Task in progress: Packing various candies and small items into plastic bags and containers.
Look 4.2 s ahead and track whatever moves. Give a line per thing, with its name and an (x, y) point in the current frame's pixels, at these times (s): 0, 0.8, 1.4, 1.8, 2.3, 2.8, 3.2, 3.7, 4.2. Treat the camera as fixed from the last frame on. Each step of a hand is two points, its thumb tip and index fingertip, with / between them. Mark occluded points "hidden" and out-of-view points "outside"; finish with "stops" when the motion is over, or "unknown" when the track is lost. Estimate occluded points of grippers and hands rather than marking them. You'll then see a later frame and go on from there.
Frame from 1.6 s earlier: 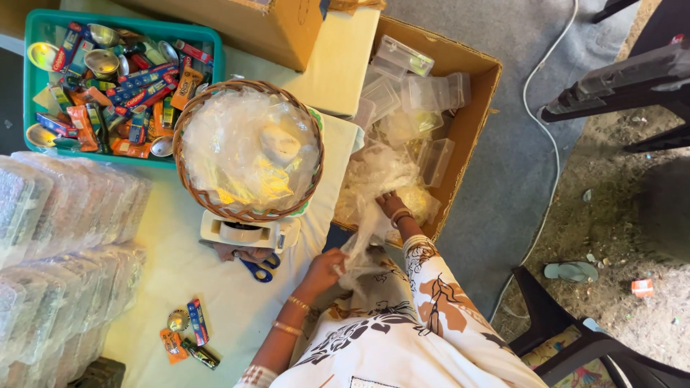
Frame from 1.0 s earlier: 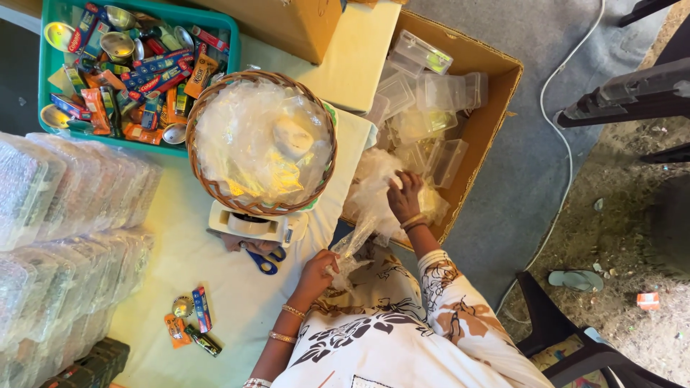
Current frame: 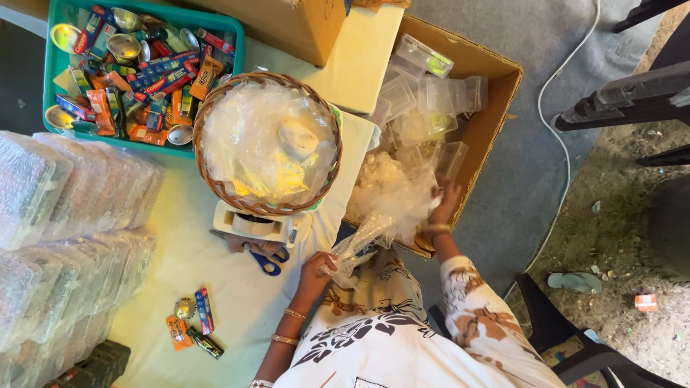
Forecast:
clear bubble wrap sheet: (369, 232) (320, 283) (317, 294) (287, 328) (284, 336) (294, 376) outside outside outside
crumpled bundle of plastic wrap: (394, 192) (392, 202) (390, 204) (401, 211) stops
left hand: (329, 275)/(332, 270) (279, 308)/(274, 304) (293, 308)/(289, 303) (249, 342)/(246, 335) (245, 336)/(242, 327) (249, 356)/(243, 346) (234, 365)/(229, 362) outside/(194, 387) (256, 348)/(238, 341)
right hand: (427, 194)/(422, 179) (376, 219)/(374, 212) (373, 230)/(362, 219) (378, 222)/(370, 209) (388, 231)/(378, 224) (381, 223)/(380, 220) (355, 273)/(356, 263) (297, 250)/(295, 244) (210, 275)/(213, 263)

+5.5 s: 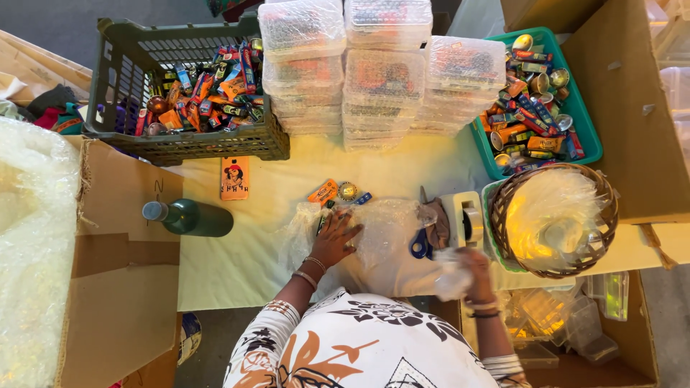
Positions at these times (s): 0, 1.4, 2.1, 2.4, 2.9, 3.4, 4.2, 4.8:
clear bubble wrap sheet: (383, 228) (385, 229) (385, 229) (385, 229) (385, 229) (412, 235) (445, 225) (445, 219)
thin clear plastic wrap piece: (448, 275) (313, 264) (279, 258) (312, 257) (348, 260) (427, 315) (505, 343) (483, 344)
crumpled bundle of plastic wrap: (490, 324) (490, 324) (490, 324) (490, 324) (490, 324) (490, 324) (494, 317) (471, 322)
left hand: (355, 249)/(362, 226) (273, 241)/(275, 237) (218, 246)/(218, 243) (256, 248)/(255, 245) (339, 231)/(343, 225) (373, 263)/(372, 236) (377, 249)/(373, 228) (373, 248)/(368, 228)
right hand: (459, 258)/(455, 254) (343, 231)/(343, 230) (348, 229)/(347, 227) (362, 220)/(361, 217) (354, 261)/(352, 236) (448, 328)/(458, 309) (469, 337)/(473, 325) (452, 345)/(456, 341)

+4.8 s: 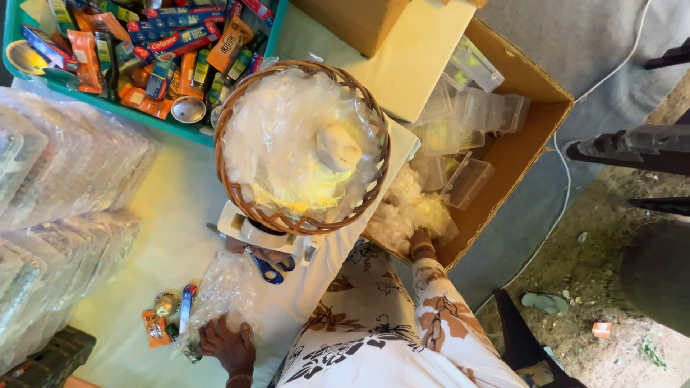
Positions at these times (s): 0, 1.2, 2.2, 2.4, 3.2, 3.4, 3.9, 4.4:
clear bubble wrap sheet: (224, 293) (215, 299) outside outside outside outside (167, 385) (176, 367)
crumpled bundle of plastic wrap: (405, 213) (404, 211) (411, 262) stops
left hand: (245, 325)/(222, 317) (247, 313)/(225, 305) (255, 364)/(240, 342) (248, 357)/(239, 346) (235, 369)/(234, 358) (242, 367)/(244, 351) (275, 355)/(259, 335) (292, 339)/(288, 317)
right hand: (410, 248)/(411, 238) (397, 212)/(391, 204) (245, 267)/(245, 263) (242, 265)/(252, 265) (230, 277)/(219, 261) (268, 274)/(250, 258) (261, 278)/(254, 259) (235, 238)/(225, 236)

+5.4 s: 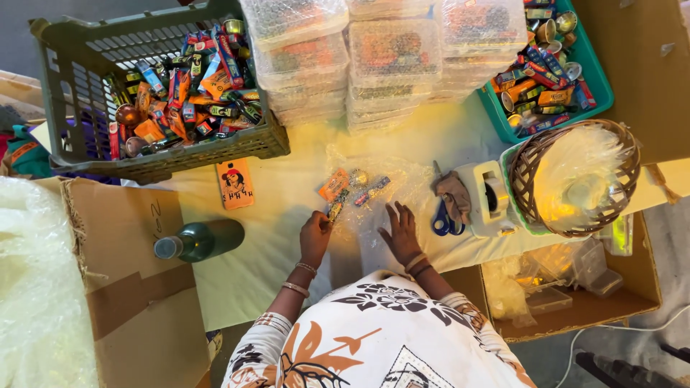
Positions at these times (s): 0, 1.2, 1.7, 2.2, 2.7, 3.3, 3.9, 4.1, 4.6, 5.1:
clear bubble wrap sheet: (372, 199) (374, 202) (376, 201) (376, 202) (374, 200) (360, 203) (365, 222) (360, 227) (349, 220) (355, 195)
left hand: (333, 224)/(324, 219) (338, 232)/(332, 230) (343, 234)/(339, 233) (348, 240)/(342, 239) (339, 240)/(335, 240) (322, 233)/(324, 238) (312, 210)/(313, 212) (303, 200)/(307, 202) (306, 201)/(297, 183) (294, 202)/(299, 189)
right hand: (381, 232)/(387, 206) (377, 235)/(386, 207) (356, 244)/(359, 222) (356, 244)/(358, 221) (356, 245)/(359, 222) (378, 247)/(375, 225) (426, 208)/(417, 199) (419, 194)/(414, 190) (393, 198)/(387, 186) (411, 182)/(404, 177)

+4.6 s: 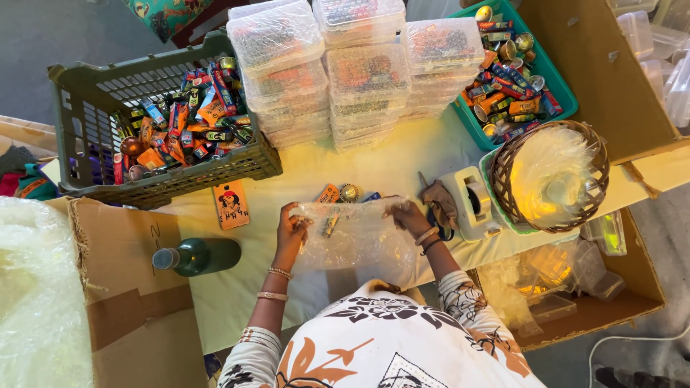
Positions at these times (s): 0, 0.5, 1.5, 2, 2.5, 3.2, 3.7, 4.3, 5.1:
clear bubble wrap sheet: (350, 237) (352, 209) (355, 225) (401, 211) (407, 197) (409, 179) (400, 196) (409, 186) (409, 186)
blue-handled scissors: (436, 221) (436, 221) (436, 221) (436, 221) (442, 226) (461, 228) (441, 235) stops
left hand: (307, 222)/(297, 205) (295, 221)/(298, 207) (330, 251)/(320, 232) (383, 246)/(386, 224) (412, 222)/(421, 201) (425, 222)/(426, 189) (413, 208)/(418, 182) (329, 239)/(335, 226) (425, 220)/(434, 212)
right hand: (390, 212)/(384, 202) (402, 193)/(394, 188) (390, 218)/(398, 197) (440, 213)/(450, 200) (434, 237)/(450, 218) (453, 246)/(467, 231) (442, 240)/(446, 227) (511, 213)/(516, 212) (537, 212)/(539, 209)

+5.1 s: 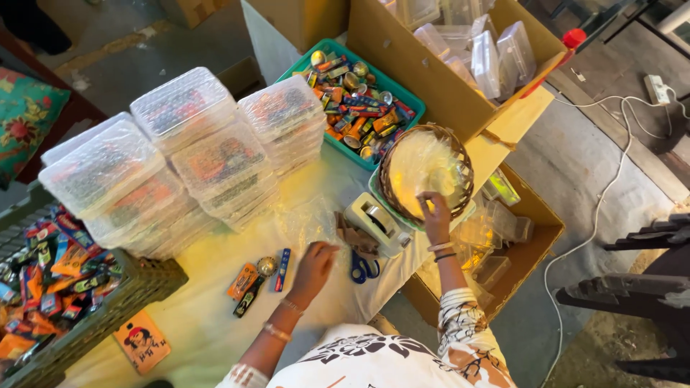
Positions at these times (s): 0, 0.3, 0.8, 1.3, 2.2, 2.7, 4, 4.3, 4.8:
small clear plastic bag: (427, 194) (367, 224) (316, 266) (272, 307) (258, 315) (253, 308) (254, 321) (255, 316) (264, 308)
left hand: (333, 258)/(336, 247) (357, 232)/(353, 212) (295, 268)/(294, 263) (275, 306)/(258, 303) (244, 332)/(239, 319) (237, 329)/(237, 324) (254, 316)/(245, 318) stops
right hand: (421, 200)/(421, 197) (363, 252)/(358, 247) (325, 245)/(321, 246) (264, 298)/(262, 292) (258, 306)/(262, 288) (265, 285)/(267, 281) (249, 311)/(254, 304) (251, 294)/(257, 293) (261, 293)/(263, 290)

